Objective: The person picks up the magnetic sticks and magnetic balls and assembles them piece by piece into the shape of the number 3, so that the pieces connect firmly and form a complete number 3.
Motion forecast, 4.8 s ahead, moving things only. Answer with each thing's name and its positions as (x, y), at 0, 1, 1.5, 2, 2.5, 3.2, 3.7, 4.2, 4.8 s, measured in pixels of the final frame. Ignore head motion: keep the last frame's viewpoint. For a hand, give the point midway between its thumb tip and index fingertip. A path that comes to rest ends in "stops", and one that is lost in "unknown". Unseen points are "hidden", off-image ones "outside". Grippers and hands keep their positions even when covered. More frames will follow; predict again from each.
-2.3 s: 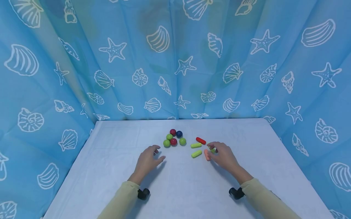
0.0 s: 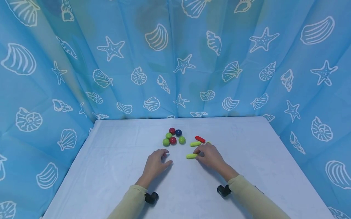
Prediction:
lime green magnetic stick: (192, 156) (186, 161) (183, 163) stops
left hand: (173, 156) (179, 159) (181, 160) stops
right hand: (197, 154) (192, 159) (189, 161) (187, 162) (187, 162) (187, 154) (187, 146) (187, 139) (184, 138)

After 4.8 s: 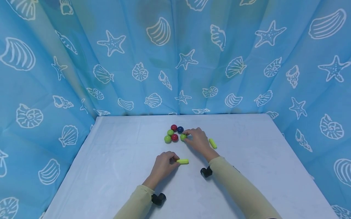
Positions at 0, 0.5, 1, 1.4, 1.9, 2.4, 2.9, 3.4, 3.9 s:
green magnetic ball: (184, 137) (184, 139) (185, 143) (187, 146) (189, 151) (191, 155) (191, 156) stops
right hand: (186, 135) (186, 136) (188, 141) (189, 144) (191, 148) (192, 152) (193, 154) stops

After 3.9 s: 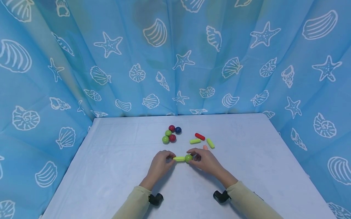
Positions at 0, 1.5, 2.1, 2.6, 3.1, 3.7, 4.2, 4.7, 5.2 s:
green magnetic ball: (166, 140) (166, 140) (166, 140) (166, 140) (166, 140) (166, 141) (165, 143) (166, 146) (167, 149)
left hand: (179, 157) (169, 148) (166, 141) (167, 139) (169, 138) (169, 140) (169, 142) (170, 144) (171, 147)

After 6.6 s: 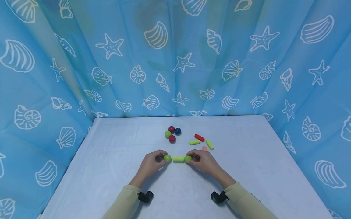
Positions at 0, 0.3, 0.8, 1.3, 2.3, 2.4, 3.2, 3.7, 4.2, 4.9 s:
left hand: (171, 156) (171, 157) (172, 157) (172, 157) (182, 154) (183, 155) (188, 155) stops

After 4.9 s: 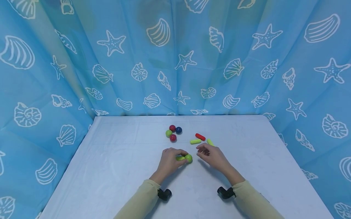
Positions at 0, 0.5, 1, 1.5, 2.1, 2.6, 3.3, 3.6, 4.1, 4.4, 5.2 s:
peach magnetic stick: (206, 148) (206, 148) (206, 150) (203, 151) (197, 151) (195, 151) (195, 150) (194, 148) (191, 146) (189, 146) (188, 147)
right hand: (199, 150) (206, 147) (207, 148) (204, 149) (198, 149) (196, 149) (196, 148) (195, 146) (192, 144) stops

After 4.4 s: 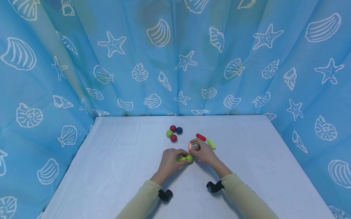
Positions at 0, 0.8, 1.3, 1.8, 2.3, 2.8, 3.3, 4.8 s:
right hand: (192, 145) (192, 145) (191, 145) (191, 145) (192, 145) (192, 144) (192, 140) (185, 128)

